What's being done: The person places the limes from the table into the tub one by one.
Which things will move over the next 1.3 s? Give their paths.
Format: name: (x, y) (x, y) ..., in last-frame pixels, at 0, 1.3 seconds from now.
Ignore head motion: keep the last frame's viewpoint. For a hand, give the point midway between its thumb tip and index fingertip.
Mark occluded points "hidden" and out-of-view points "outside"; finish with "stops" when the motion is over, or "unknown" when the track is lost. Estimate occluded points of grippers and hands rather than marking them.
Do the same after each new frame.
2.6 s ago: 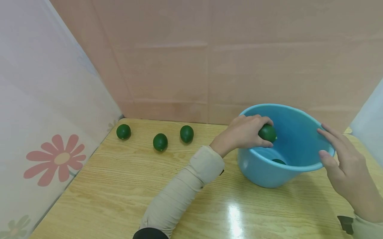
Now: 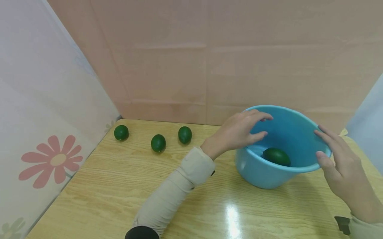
left hand: (274, 128) (251, 120)

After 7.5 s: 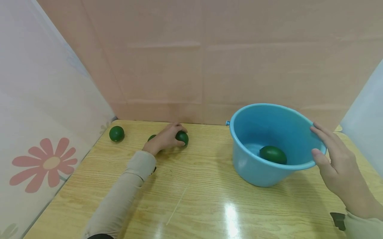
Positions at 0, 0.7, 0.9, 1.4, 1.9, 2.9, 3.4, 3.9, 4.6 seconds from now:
green lime: (182, 139) (184, 141) (185, 141) (185, 140) (187, 139) (192, 136) (196, 135) (197, 133) (200, 130)
left hand: (189, 139) (192, 143) (192, 144) (193, 143) (195, 141) (203, 137) (206, 136) (208, 135) (212, 132)

